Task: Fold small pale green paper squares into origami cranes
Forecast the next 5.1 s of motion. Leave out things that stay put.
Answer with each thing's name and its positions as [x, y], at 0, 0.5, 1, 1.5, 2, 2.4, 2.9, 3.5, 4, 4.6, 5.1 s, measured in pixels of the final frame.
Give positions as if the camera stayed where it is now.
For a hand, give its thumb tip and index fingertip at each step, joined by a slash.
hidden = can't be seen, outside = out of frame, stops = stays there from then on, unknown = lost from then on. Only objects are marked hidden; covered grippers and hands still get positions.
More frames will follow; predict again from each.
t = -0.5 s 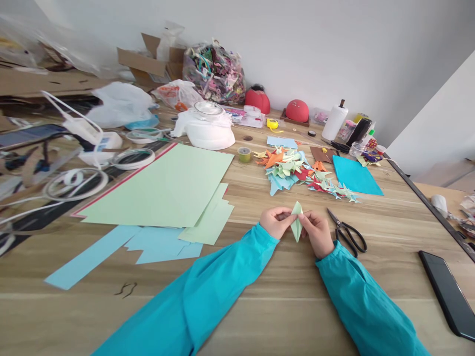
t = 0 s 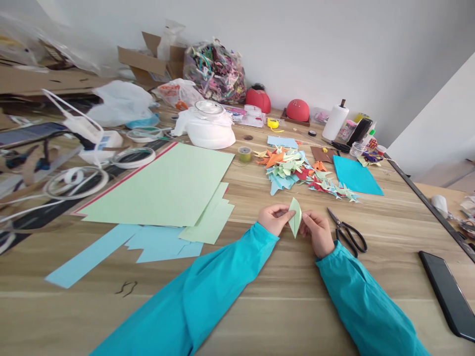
pale green folded origami paper: [295, 218] [295, 219] [297, 223] [293, 225] [293, 229] [292, 228] [293, 224] [297, 217] stops
right hand: [303, 214]/[298, 220] [299, 217]/[298, 220] [297, 219]/[300, 220] [296, 219]/[296, 223] [294, 221]/[297, 225] [294, 222]/[298, 225] [296, 220]/[297, 221] [301, 216]/[301, 212] [303, 215]/[305, 214] [303, 216]/[304, 215] [305, 214]/[305, 207]

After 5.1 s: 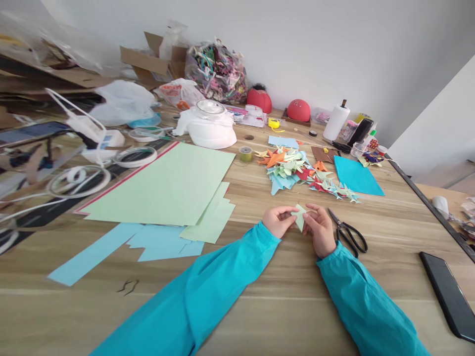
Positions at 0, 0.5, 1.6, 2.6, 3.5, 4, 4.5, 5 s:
pale green folded origami paper: [299, 218] [300, 219] [301, 223] [301, 221] [304, 211] stops
left hand: [301, 217]/[301, 211] [301, 216]/[301, 213] [303, 217]/[299, 215] [305, 228]/[305, 218] [307, 231]/[307, 218] [307, 228]/[304, 225] [309, 227]/[306, 224] [308, 229]/[304, 227]
right hand: [306, 214]/[306, 207] [304, 214]/[304, 219] [300, 216]/[301, 223] [306, 213]/[303, 225] stops

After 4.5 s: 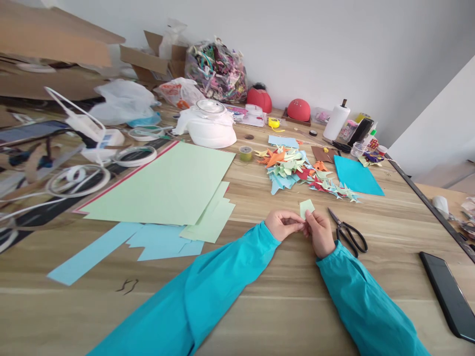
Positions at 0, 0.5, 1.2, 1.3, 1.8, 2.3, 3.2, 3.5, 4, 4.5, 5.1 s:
pale green folded origami paper: [306, 209] [306, 211] [305, 212] [305, 213] [300, 222] [296, 226] [293, 227] [290, 230] [291, 225] [301, 213] [300, 217]
left hand: [309, 227]/[306, 224] [308, 229]/[304, 227] [301, 214]/[296, 207] [303, 214]/[298, 212] [302, 211]/[295, 217] [303, 215]/[298, 216] [303, 215]/[297, 218] [300, 211]/[296, 221] [295, 204]/[295, 221] [305, 215]/[300, 220] [303, 214]/[300, 212]
right hand: [307, 212]/[304, 226] [308, 210]/[304, 225] [301, 217]/[300, 226] [300, 217]/[300, 228] [296, 220]/[296, 227] [292, 224]/[292, 232] [296, 220]/[293, 230] [294, 222]/[298, 240] [295, 220]/[299, 239] [295, 220]/[294, 233] [294, 225]/[295, 235]

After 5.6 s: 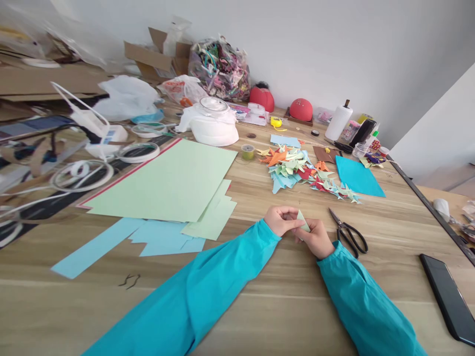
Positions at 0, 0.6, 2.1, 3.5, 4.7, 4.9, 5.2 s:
pale green folded origami paper: [302, 221] [300, 225] [294, 226] [297, 219] [306, 212] stops
left hand: [307, 223]/[303, 216] [305, 212]/[297, 224] [305, 215]/[298, 221] [297, 203]/[299, 211] [309, 220]/[304, 233] [309, 223]/[304, 231] [309, 224]/[299, 234]
right hand: [292, 227]/[296, 241] [290, 230]/[293, 241] [297, 221]/[293, 239] [302, 215]/[299, 228] [303, 213]/[305, 233] [305, 214]/[306, 235] [308, 211]/[304, 235]

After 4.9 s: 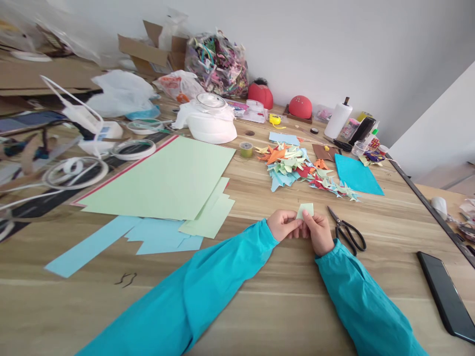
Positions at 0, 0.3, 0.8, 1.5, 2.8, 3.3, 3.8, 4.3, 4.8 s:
pale green folded origami paper: [305, 211] [304, 212] [303, 219] [301, 227] [306, 220] [305, 211] [304, 211] [298, 219] [295, 223]
left hand: [308, 222]/[302, 229] [307, 222]/[298, 232] [307, 225]/[297, 238] [303, 222]/[302, 234] [301, 221]/[295, 231] [308, 219]/[301, 228] [305, 219]/[298, 227] [305, 213]/[300, 221] [302, 208]/[299, 222]
right hand: [303, 212]/[304, 233] [307, 209]/[303, 233] [306, 210]/[303, 228] [303, 212]/[302, 226] [308, 207]/[307, 220] [303, 213]/[301, 226] [305, 211]/[301, 227] [302, 213]/[301, 234] [298, 215]/[301, 237]

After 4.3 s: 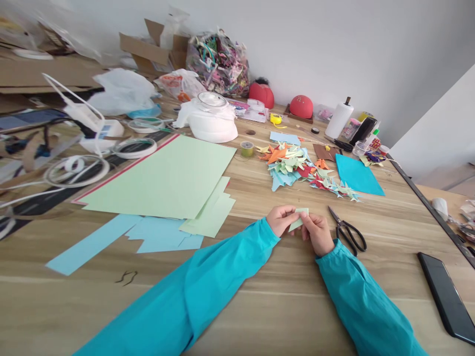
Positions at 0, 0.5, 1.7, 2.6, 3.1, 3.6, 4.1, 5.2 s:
left hand: [306, 213]/[300, 221] [302, 208]/[300, 222] [301, 209]/[297, 208] stops
right hand: [302, 212]/[302, 234] [299, 215]/[302, 237] [306, 211]/[305, 216] [308, 213]/[308, 211] [308, 210]/[307, 210] [307, 210]/[306, 209] [307, 210]/[302, 212] [306, 210]/[301, 212]

